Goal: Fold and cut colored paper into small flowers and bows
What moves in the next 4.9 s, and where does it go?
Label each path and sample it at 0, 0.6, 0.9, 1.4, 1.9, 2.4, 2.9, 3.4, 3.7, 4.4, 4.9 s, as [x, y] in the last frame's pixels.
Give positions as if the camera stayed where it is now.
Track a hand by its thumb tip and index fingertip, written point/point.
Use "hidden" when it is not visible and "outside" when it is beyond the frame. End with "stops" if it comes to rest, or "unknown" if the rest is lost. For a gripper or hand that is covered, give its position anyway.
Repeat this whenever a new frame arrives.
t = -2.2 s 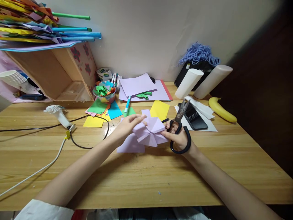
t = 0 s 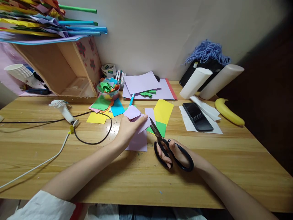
folded lilac paper piece: [137, 118] [137, 118] [137, 118] [138, 117] [140, 118] [140, 118] [140, 118] [138, 116] [139, 137] [131, 134] [131, 136]
black-handled scissors: [165, 146] [165, 145] [165, 145] [165, 144] [165, 145] [164, 145] [163, 144] [176, 132] [175, 121] [170, 122] [170, 122]
left hand: [148, 116]/[144, 119] [148, 116]/[144, 118] [148, 116]/[144, 119] [145, 115]/[144, 115] [148, 117]/[146, 118] [149, 119]/[146, 119] [149, 119]/[146, 119] [142, 114]/[143, 114] [138, 135]/[140, 135] [131, 131]/[126, 129] [130, 136]/[130, 133]
right hand: [173, 142]/[160, 157] [175, 141]/[160, 156] [174, 141]/[161, 156] [170, 142]/[161, 153] [173, 142]/[160, 154] [171, 143]/[160, 154] [166, 144]/[161, 152] [183, 129]/[169, 140] [173, 122]/[178, 122] [137, 138]/[140, 133] [137, 135]/[137, 135]

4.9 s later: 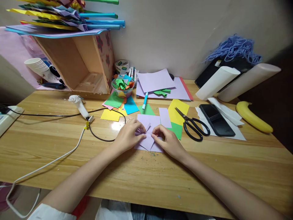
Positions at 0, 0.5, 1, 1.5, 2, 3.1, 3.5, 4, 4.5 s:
folded lilac paper piece: [147, 135] [146, 134] [146, 128] [148, 130] [148, 131] [148, 134] [149, 132] [150, 131] [149, 133]
left hand: [146, 136]/[145, 132] [144, 133]/[141, 117] [149, 132]/[144, 131] [145, 132]/[145, 132] [144, 129]/[145, 130] [145, 134]/[150, 130] [147, 137]/[150, 130] [147, 135]/[145, 136] [146, 133]/[147, 134]
right hand: [153, 135]/[153, 135] [153, 140]/[149, 139] [151, 130]/[151, 131] [151, 131]/[153, 126] [154, 129]/[156, 130] [154, 131]/[153, 131] [150, 134]/[149, 134] [151, 133]/[151, 134] [153, 131]/[154, 133]

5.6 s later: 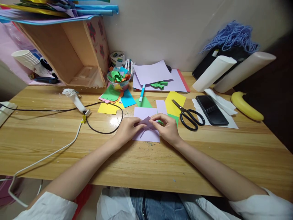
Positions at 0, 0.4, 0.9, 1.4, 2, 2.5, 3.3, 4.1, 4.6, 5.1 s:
left hand: [146, 125]/[143, 127] [147, 125]/[145, 127] [141, 123]/[144, 124] [143, 125]/[144, 126] [145, 126]/[147, 128] [141, 123]/[144, 124] [153, 139]/[151, 137] [153, 130]/[149, 132] [151, 130]/[150, 132] [151, 127]/[148, 128]
right hand: [151, 121]/[151, 122] [151, 121]/[151, 122] [148, 124]/[147, 124] [150, 123]/[146, 123] [150, 122]/[147, 124] [151, 122]/[149, 123] [157, 126]/[154, 127] [159, 129]/[157, 129] [157, 127]/[159, 129] [157, 126]/[158, 128]

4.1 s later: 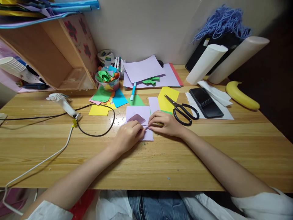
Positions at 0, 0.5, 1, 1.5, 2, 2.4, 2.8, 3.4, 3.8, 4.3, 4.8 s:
left hand: [145, 130]/[142, 132] [143, 129]/[142, 131] [143, 126]/[140, 127] [142, 126]/[139, 126] [142, 125]/[140, 127] [141, 125]/[139, 128] [141, 124]/[141, 124] [142, 127]/[143, 129] [141, 126]/[144, 128] stops
right hand: [150, 127]/[149, 128] [149, 126]/[151, 127] [149, 125]/[151, 126] [148, 125]/[150, 126] [149, 125]/[152, 126] [149, 124]/[152, 125] [152, 124]/[152, 125] [150, 129]/[149, 129] [150, 125]/[149, 123] [143, 120]/[142, 119] [142, 122]/[145, 121]

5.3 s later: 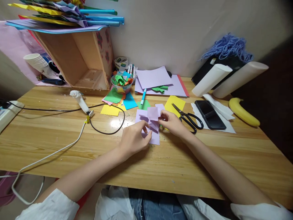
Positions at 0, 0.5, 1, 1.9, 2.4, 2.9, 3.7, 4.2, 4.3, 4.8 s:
folded lilac paper piece: [152, 120] [150, 117] [155, 118] [158, 121] [160, 122] [158, 122] [157, 121] stops
left hand: [150, 131]/[149, 130] [149, 121]/[149, 128] [150, 124]/[151, 129] [150, 128]/[151, 134] [152, 131]/[152, 137] [151, 127]/[151, 137] [152, 129]/[153, 137] stops
right hand: [157, 121]/[158, 121] [153, 128]/[153, 125] [155, 129]/[151, 127] [151, 129]/[151, 129] [153, 130]/[153, 127] [154, 129]/[154, 125] [152, 128]/[152, 127] stops

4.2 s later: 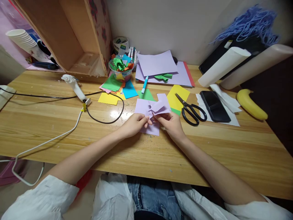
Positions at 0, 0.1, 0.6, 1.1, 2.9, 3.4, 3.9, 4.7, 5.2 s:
folded lilac paper piece: [156, 109] [156, 109] [156, 110] [158, 111] [152, 104] [151, 103] [150, 98] [161, 111] [156, 119]
left hand: [152, 117]/[151, 127] [152, 117]/[152, 126] [154, 118]/[153, 127] [153, 120]/[154, 128] [151, 114]/[150, 122] [152, 114]/[149, 122] [152, 111]/[153, 120] [159, 123]/[156, 132] [151, 111]/[149, 119]

